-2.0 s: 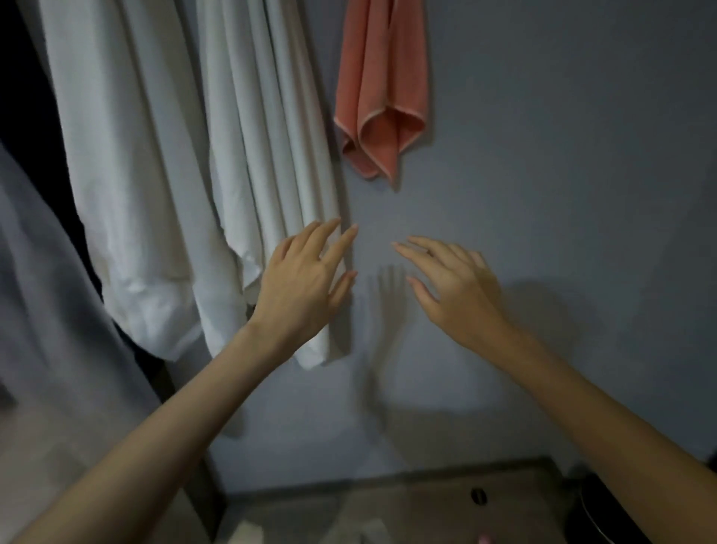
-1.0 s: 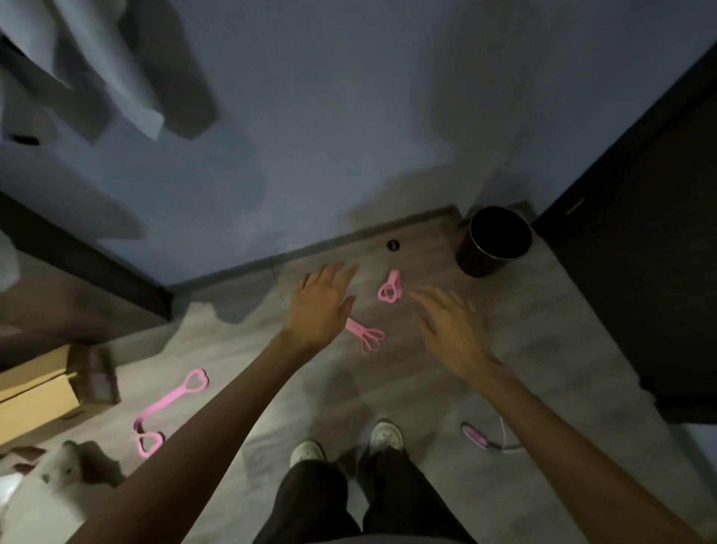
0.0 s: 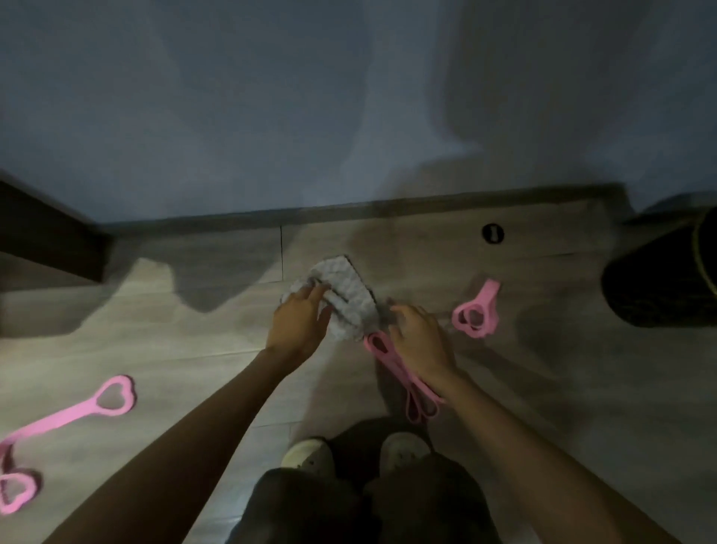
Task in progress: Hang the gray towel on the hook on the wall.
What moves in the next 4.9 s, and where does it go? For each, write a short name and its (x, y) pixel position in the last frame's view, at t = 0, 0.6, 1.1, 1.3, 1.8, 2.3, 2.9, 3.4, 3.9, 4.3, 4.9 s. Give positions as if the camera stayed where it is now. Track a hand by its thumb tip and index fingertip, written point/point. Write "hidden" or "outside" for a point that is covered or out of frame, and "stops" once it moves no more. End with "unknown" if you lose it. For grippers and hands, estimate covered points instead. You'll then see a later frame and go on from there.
gray textured towel: (339, 296) (338, 304) (344, 291) (360, 228) hidden hidden hidden hidden hidden hidden hidden
left hand: (331, 304)/(326, 281) (338, 279)/(338, 259) (324, 269)/(323, 249) (325, 227)/(310, 217) unknown
right hand: (393, 323)/(391, 308) (358, 296)/(362, 290) (378, 275)/(375, 271) (403, 217)/(401, 210) unknown

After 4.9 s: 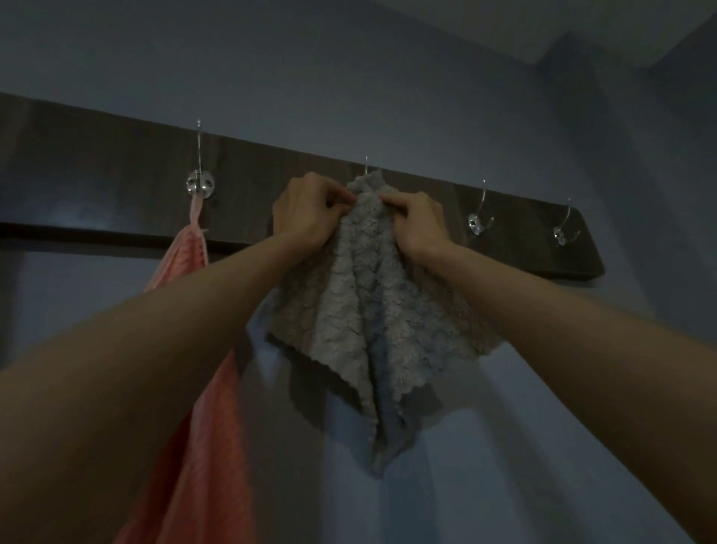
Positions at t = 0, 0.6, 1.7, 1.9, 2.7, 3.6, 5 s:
gray textured towel: (375, 303) (379, 330) (375, 341) (376, 339) (404, 328) (404, 328) hidden
left hand: (349, 201)/(355, 194) (352, 223)/(356, 229) (361, 241)/(360, 210) (360, 243)/(356, 210) (377, 209)/(354, 190) unknown
right hand: (396, 210)/(376, 194) (386, 223)/(379, 225) (371, 228)/(364, 203) (390, 231)/(373, 222) (430, 230)/(423, 196) unknown

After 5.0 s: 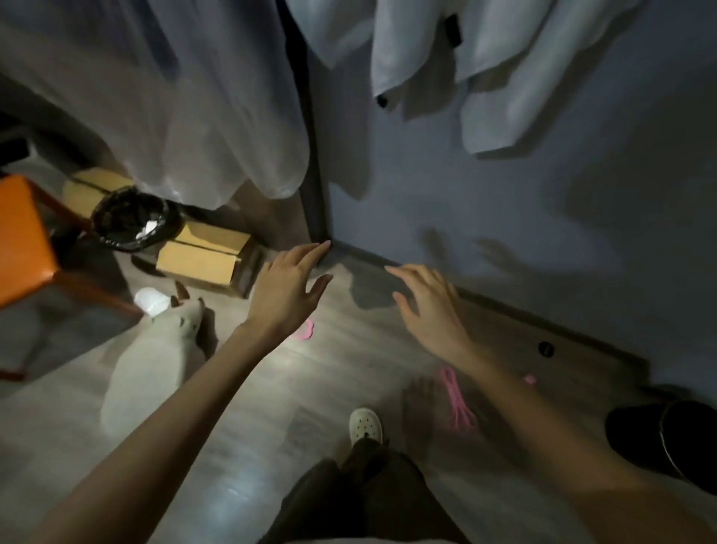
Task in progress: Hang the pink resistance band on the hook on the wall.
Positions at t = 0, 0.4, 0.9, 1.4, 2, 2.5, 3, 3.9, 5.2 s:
pink heart-handled resistance band: (306, 330) (306, 330) (306, 330) (247, 318) (249, 299) (272, 227) (459, 258) outside hidden
left hand: (331, 275)/(328, 240) (243, 307)/(233, 291) (243, 318)/(230, 311) (257, 335)/(239, 330) (253, 329)/(254, 326) (283, 279)/(288, 274) (390, 260)/(398, 249) outside unknown
right hand: (396, 292)/(389, 267) (312, 291)/(305, 277) (283, 312)/(282, 302) (280, 328)/(280, 317) (290, 313)/(292, 311) (333, 272)/(331, 275) (497, 327)/(501, 310) outside unknown

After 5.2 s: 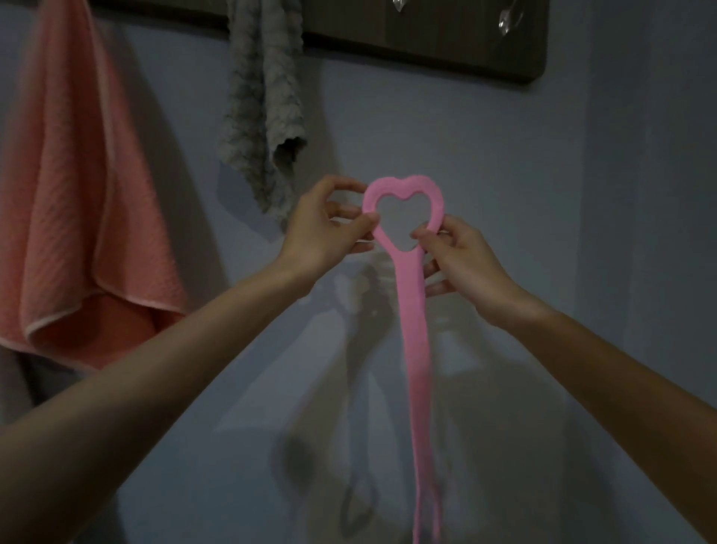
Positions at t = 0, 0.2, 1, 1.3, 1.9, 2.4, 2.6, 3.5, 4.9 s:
pink heart-handled resistance band: (416, 348) (436, 272) (419, 129) (411, 103) (410, 110) (410, 123) (409, 126) (425, 112) (425, 112)
left hand: (375, 218)/(365, 193) (396, 146)/(387, 127) outside outside outside (382, 7)/outside (391, 3)/outside (391, 294)/(382, 250) unknown
right hand: (418, 230)/(414, 233) (439, 165)/(441, 163) outside outside outside (412, 26)/(418, 21) (424, 25)/(431, 13) (453, 332)/(434, 294) unknown

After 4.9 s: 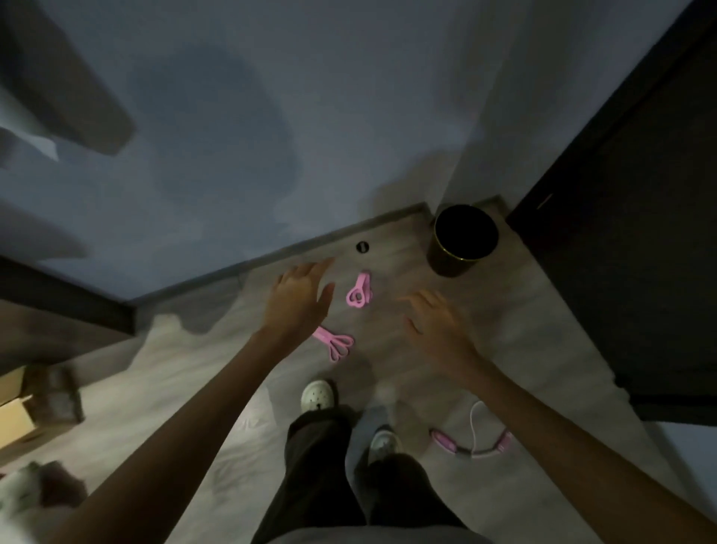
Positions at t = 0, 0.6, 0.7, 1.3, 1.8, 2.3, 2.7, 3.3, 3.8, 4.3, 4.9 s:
pink heart-handled resistance band: (360, 292) (360, 292) (360, 292) (360, 292) (354, 292) (336, 205) (300, 15) outside hidden hidden hidden
left hand: (330, 281)/(328, 255) (313, 273)/(311, 262) (317, 279)/(315, 270) (347, 306)/(350, 295) (345, 282)/(347, 281) (328, 188)/(329, 191) outside unknown
right hand: (409, 318)/(401, 305) (367, 286)/(363, 277) (363, 290)/(359, 283) (358, 308)/(357, 299) (357, 287)/(357, 285) (353, 184)/(352, 194) outside unknown

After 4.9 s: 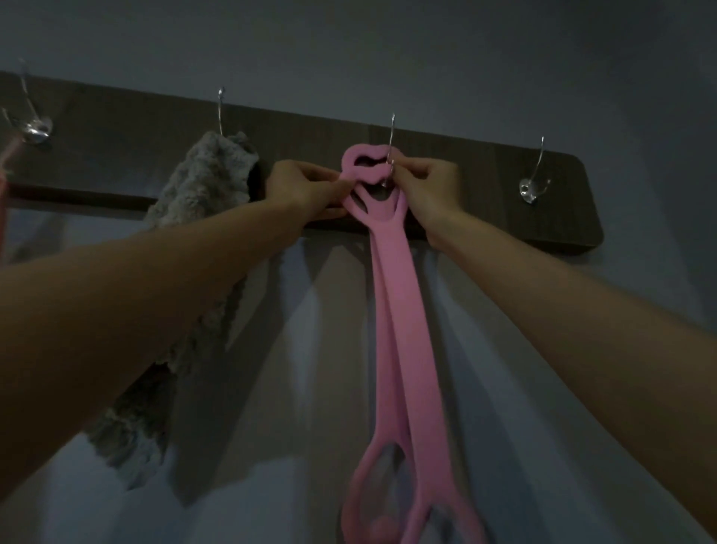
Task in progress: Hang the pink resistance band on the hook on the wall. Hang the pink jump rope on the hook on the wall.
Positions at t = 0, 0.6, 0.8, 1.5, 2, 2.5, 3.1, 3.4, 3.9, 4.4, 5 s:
pink heart-handled resistance band: (414, 342) (385, 353) (374, 356) (374, 356) (374, 356) hidden hidden hidden hidden hidden hidden
left hand: (353, 181)/(341, 182) (363, 224)/(364, 201) (343, 259)/(337, 207) unknown
right hand: (392, 170)/(390, 160) (398, 209)/(394, 176) (400, 265)/(401, 208) unknown

